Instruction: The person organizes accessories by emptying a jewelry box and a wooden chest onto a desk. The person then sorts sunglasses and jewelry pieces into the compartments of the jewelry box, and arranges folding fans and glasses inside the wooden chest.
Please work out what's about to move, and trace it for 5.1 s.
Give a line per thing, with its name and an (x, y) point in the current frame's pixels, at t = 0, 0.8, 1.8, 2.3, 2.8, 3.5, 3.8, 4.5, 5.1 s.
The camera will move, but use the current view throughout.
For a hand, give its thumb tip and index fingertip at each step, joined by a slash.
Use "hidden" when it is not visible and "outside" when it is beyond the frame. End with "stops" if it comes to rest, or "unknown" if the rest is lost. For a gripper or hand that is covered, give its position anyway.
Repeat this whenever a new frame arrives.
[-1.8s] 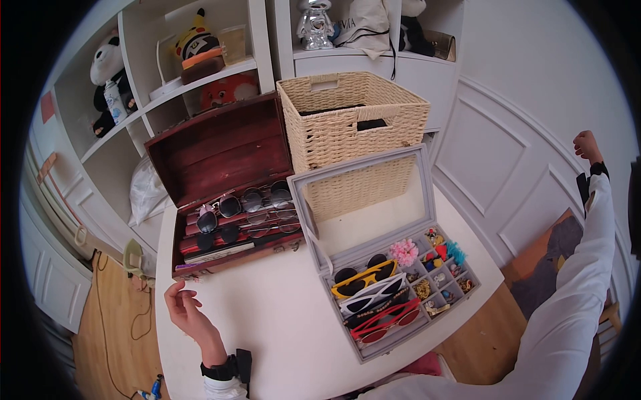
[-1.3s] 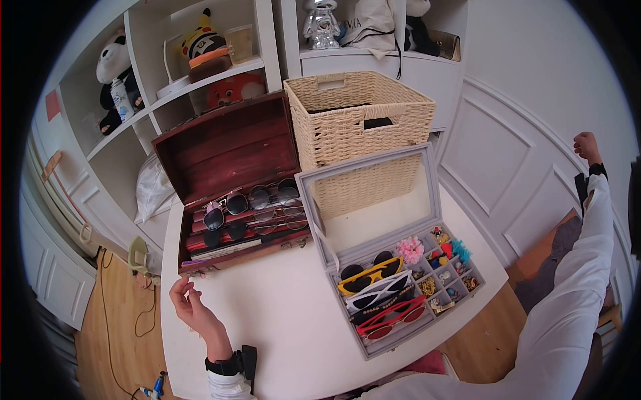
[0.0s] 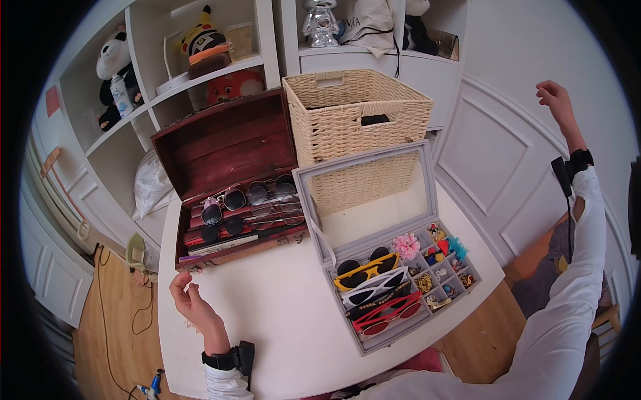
gray jewelry box with glass lid: (391, 262) (391, 262) (391, 262) (391, 262) (391, 262) (391, 262) (391, 260) (406, 251) (416, 247)
right hand: (541, 88)/(536, 87) (516, 93)/(513, 94) (521, 108)/(517, 109) (525, 111)/(520, 113) (524, 121)/(519, 121) (471, 269)/(471, 266) (470, 271)/(470, 268) (466, 271)/(459, 265) (455, 256)/(450, 236)

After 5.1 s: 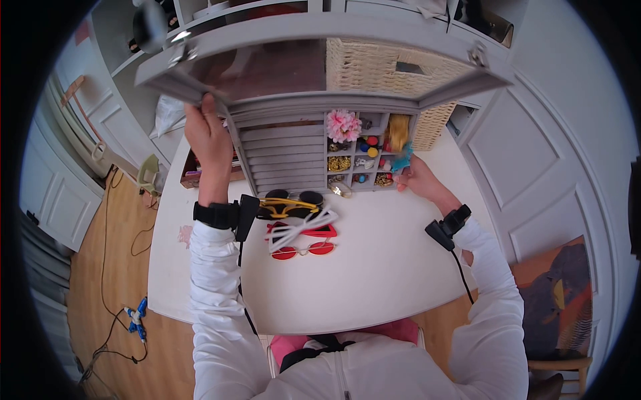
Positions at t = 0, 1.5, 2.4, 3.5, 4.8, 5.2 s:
gray jewelry box with glass lid: (322, 130) (337, 200) (341, 135) (505, 160) (422, 194) (419, 196)
bunch of colorful jewelry: (368, 158) (368, 158) (368, 158) (368, 158) (350, 207) (333, 219)
left hand: (209, 96)/(211, 93) (158, 185)/(152, 167) (226, 9)/(216, 23) (452, 88)/(431, 85) (361, 204)/(350, 178) (335, 226)/(337, 208)
right hand: (395, 177)/(393, 154) (421, 172)/(420, 157) (410, 170)/(407, 155) (556, 170)/(556, 167) (484, 208)/(484, 195) (482, 210)/(484, 197)

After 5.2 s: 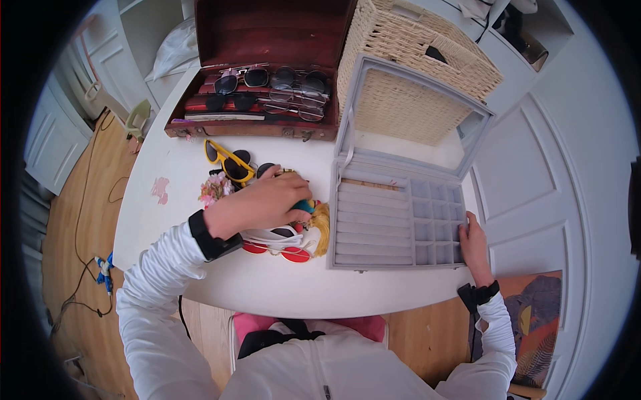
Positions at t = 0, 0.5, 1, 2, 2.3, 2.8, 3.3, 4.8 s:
gray jewelry box with glass lid: (401, 194) (387, 192) (387, 191) (385, 197) stops
yellow sunglasses: (228, 163) (225, 165) (191, 141) (339, 162) (362, 167) (359, 170) (359, 170) (365, 175)
round black sunglasses: (254, 165) (254, 165) (254, 165) (254, 165) (254, 165) (254, 165) (253, 166) (364, 192)
bunch of colorful jewelry: (302, 203) (287, 202) stops
left hand: (301, 214)/(308, 194) (205, 167)/(217, 152) (181, 161)/(173, 150) (316, 158)/(311, 147) (311, 148)/(306, 128) (214, 158)/(215, 145) (238, 167)/(245, 148) (330, 182)/(337, 173)
right hand: (462, 227)/(467, 213) (453, 227)/(458, 213) (450, 224)/(455, 206) (379, 161)/(378, 145) (377, 176)/(374, 161) (376, 176)/(370, 164) (379, 173)/(375, 164) (390, 193)/(390, 186)

